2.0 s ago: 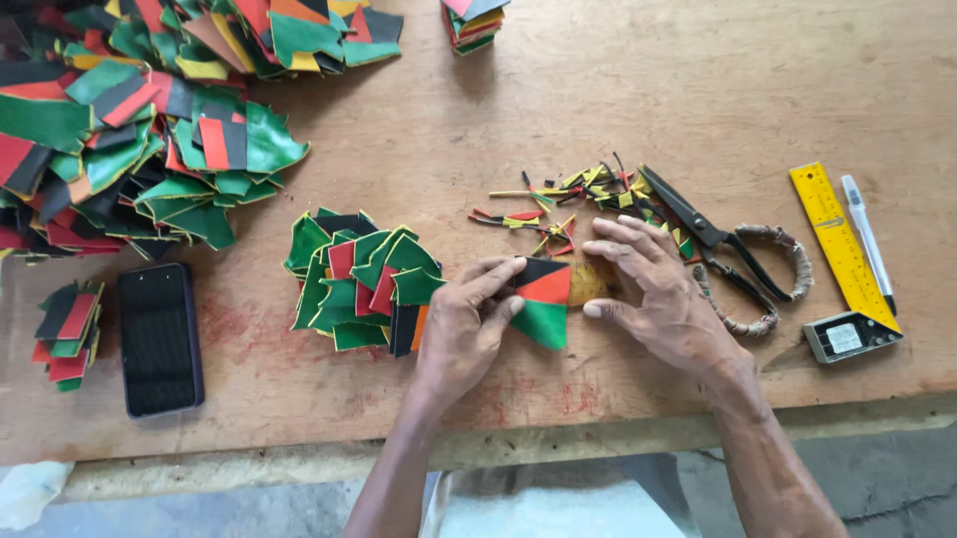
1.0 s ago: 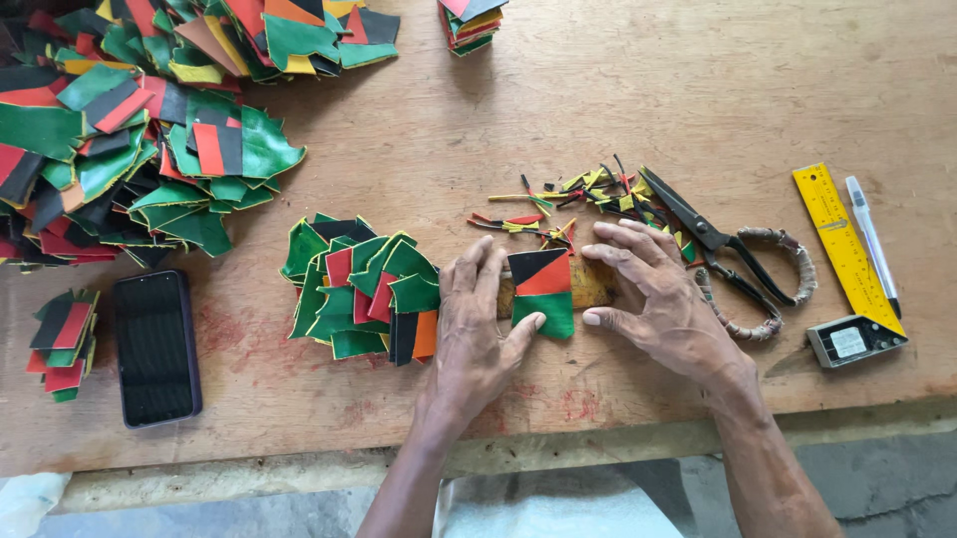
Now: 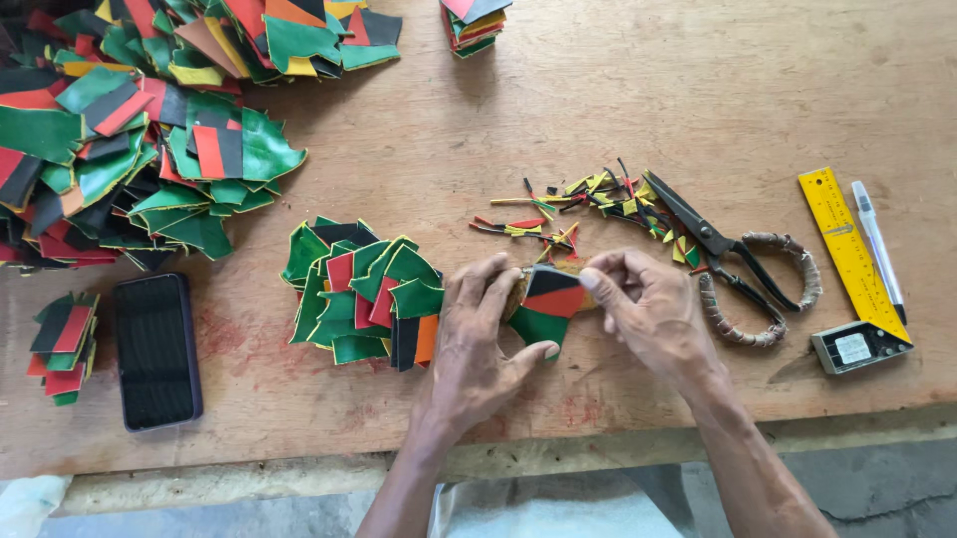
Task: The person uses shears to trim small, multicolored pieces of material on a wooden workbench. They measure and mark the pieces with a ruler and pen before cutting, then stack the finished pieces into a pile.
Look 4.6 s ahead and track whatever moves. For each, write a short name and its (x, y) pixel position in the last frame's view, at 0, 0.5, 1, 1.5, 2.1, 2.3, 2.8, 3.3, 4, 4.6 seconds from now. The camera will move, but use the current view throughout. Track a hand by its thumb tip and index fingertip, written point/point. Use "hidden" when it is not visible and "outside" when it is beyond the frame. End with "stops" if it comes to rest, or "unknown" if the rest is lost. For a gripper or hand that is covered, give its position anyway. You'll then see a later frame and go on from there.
green, red and black leather patch: (547, 306) (558, 286) (554, 298) (554, 297) (553, 301) (554, 300) (559, 300) (562, 298) (553, 243) (690, 242)
worn brown rectangular plate: (547, 290) (547, 290) (547, 290) (547, 290) (547, 290) (547, 290) (547, 290) (561, 288) (563, 241) (530, 251)
left hand: (550, 347)/(512, 270) (540, 331)/(508, 263) (524, 321)/(525, 294) (520, 328)/(525, 295) (497, 328)/(529, 305) (504, 330)/(524, 294) (504, 329)/(515, 263) (552, 329)/(534, 263) (548, 285)/(554, 237) (666, 240)/(692, 212)
right hand: (589, 279)/(591, 275) (597, 291)/(600, 302) (591, 302)/(603, 322) (588, 300)/(600, 320) (586, 309)/(585, 275) (591, 309)/(596, 278) (554, 251)/(536, 240) (569, 337)/(575, 263) (660, 306)/(689, 248) (726, 288)/(738, 246)

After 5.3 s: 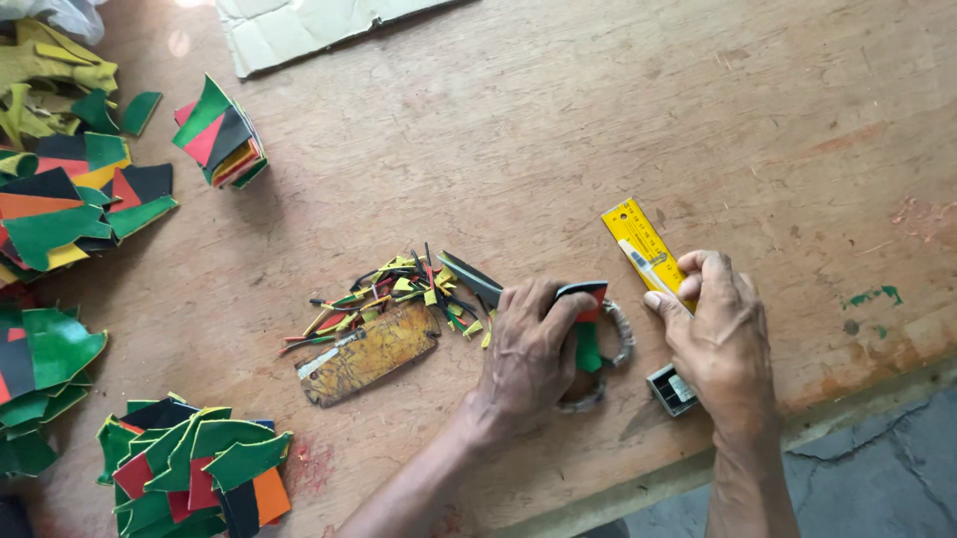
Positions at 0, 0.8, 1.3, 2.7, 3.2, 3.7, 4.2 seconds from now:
green, red and black leather patch: (585, 320) (428, 339) (471, 345) (372, 401) (366, 407) (392, 389) (392, 389)
worn brown rectangular plate: (368, 354) (339, 312) (341, 262) stops
yellow try square ruler: (661, 284) (689, 307) (656, 333) (419, 412) stops
white ballpoint pen: (656, 279) (731, 260) (712, 298) (441, 513) outside outside outside
left hand: (572, 330)/(589, 304) (412, 335)/(425, 326) (449, 356)/(464, 320) (358, 449)/(289, 345) (353, 456)/(297, 369) (376, 420)/(376, 377) (376, 422)/(378, 377)
right hand: (653, 299)/(682, 267) (692, 284)/(715, 292) (656, 320)/(674, 333) outside/(408, 500) outside/(394, 514) outside/(393, 507) outside/(393, 509)

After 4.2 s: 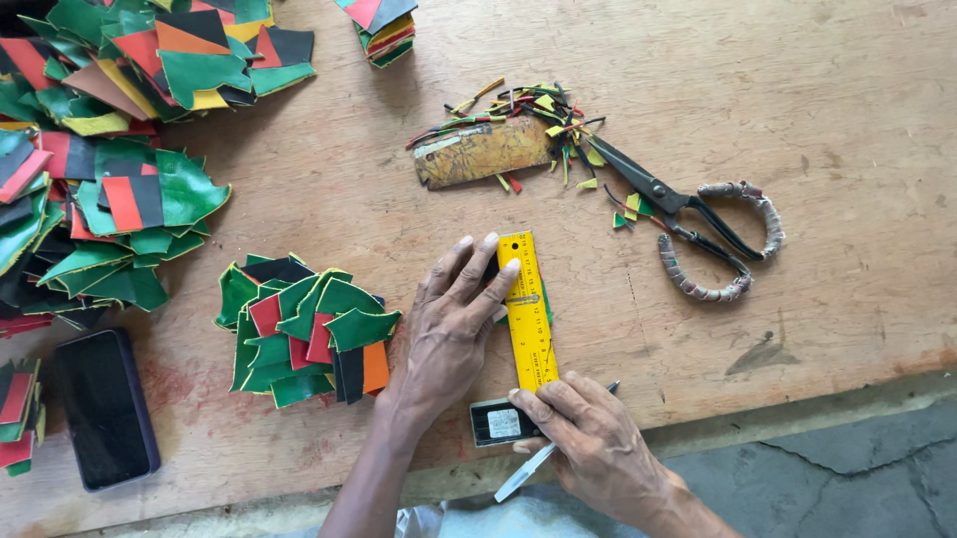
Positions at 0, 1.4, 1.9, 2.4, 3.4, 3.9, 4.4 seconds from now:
green, red and black leather patch: (523, 285) (523, 285) (523, 285) (512, 225) (484, 142) (512, 191) (523, 267)
yellow try square ruler: (528, 321) (670, 271) (607, 293) (611, 267) (611, 259) (622, 264) (541, 299)
white ballpoint pen: (547, 450) (691, 484) (628, 455) (615, 382) (608, 366) (617, 376) (551, 416)
left hand: (502, 311)/(514, 266) (518, 316)/(504, 268) (519, 311)/(507, 261) (492, 227)/(500, 196) (496, 148)/(472, 106) (507, 199)/(506, 160) (505, 271)/(493, 208)
right hand: (523, 449)/(517, 391) (625, 433)/(642, 367) (593, 427)/(591, 370) (628, 386)/(597, 331) (598, 379)/(593, 322) (626, 384)/(603, 330) (561, 424)/(538, 371)

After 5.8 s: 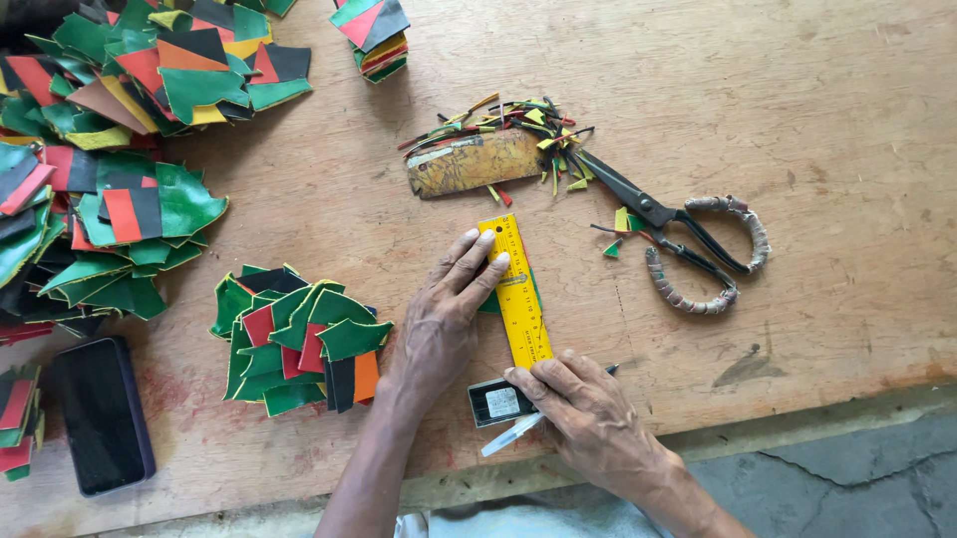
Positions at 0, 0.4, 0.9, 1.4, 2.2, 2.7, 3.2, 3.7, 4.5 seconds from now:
white ballpoint pen: (535, 420) (536, 420) (536, 421) (548, 436) (601, 219) (591, 217) (585, 216) (585, 214) (609, 300)
left hand: (463, 304)/(503, 256) (465, 306)/(502, 257) (466, 308)/(503, 257) (481, 308)/(506, 260) (521, 321)/(504, 257) stops
right hand: (547, 414)/(515, 371) (544, 416)/(515, 372) (542, 417)/(515, 371) (536, 426)/(521, 373) (536, 226)/(532, 224) (527, 228)/(526, 224) (527, 224)/(527, 221) (524, 225)/(527, 223) (548, 306)/(545, 300)

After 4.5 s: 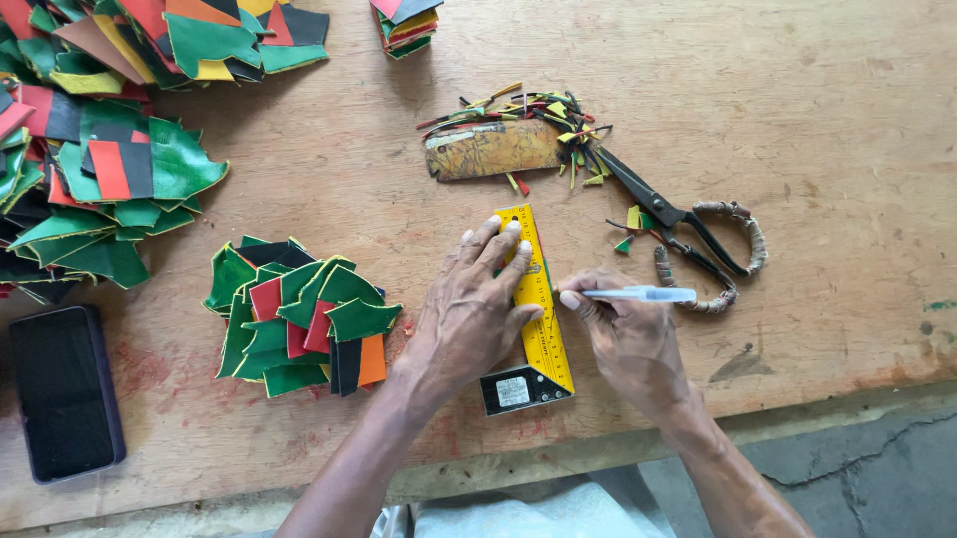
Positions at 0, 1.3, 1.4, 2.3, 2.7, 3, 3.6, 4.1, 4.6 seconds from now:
yellow try square ruler: (535, 296) (615, 278) (619, 275) (527, 301) stops
white ballpoint pen: (628, 294) (598, 410) (600, 407) (533, 421) (533, 422) (533, 421) (534, 420) (700, 297) (672, 287)
left hand: (538, 314)/(523, 249) (511, 277)/(490, 249) (521, 284)/(526, 241) (500, 296)/(510, 253) (503, 295)/(511, 250) (477, 273)/(460, 191) (503, 288)/(465, 188) (525, 322)/(524, 251) (525, 319)/(527, 253)
right hand: (567, 298)/(563, 292) (607, 407)/(594, 348) (611, 403)/(595, 348) (548, 422)/(521, 365) (549, 415)/(521, 365) (546, 420)/(522, 365) (544, 421)/(522, 365) (642, 301)/(601, 304) (629, 296)/(588, 320)

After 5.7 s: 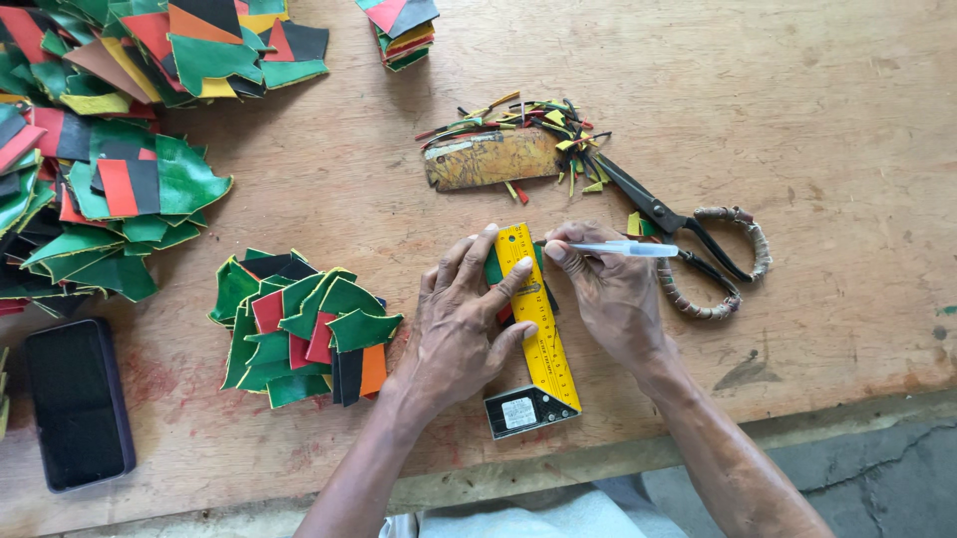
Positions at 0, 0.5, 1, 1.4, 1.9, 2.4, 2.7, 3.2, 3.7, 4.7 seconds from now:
green, red and black leather patch: (520, 284) (520, 284) (520, 284) (520, 284) (520, 284) (520, 284) (520, 284) (492, 274) (507, 269) (527, 267)
yellow try square ruler: (534, 314) (534, 314) (534, 314) (534, 314) (534, 314) (534, 314) (538, 321) (561, 303) stops
white ballpoint pen: (613, 248) (621, 266) (622, 306) (619, 300) (667, 324) (589, 327) (558, 323) (551, 340) stops
left hand: (530, 335)/(528, 266) (530, 336)/(527, 265) (530, 335)/(528, 266) (530, 334)/(529, 264) (529, 337)/(529, 265) (518, 325)/(488, 228) (508, 297)/(487, 224) (475, 261)/(482, 238) (514, 261)/(491, 227) (541, 260)/(530, 246)
right hand: (548, 249)/(551, 242) (553, 268)/(556, 263) (568, 299)/(562, 283) (570, 301)/(563, 283) (604, 347)/(594, 344) (555, 362)/(597, 353) (535, 368)/(579, 351) (571, 346)/(594, 310) (697, 293)/(710, 263) (575, 279)/(609, 271)

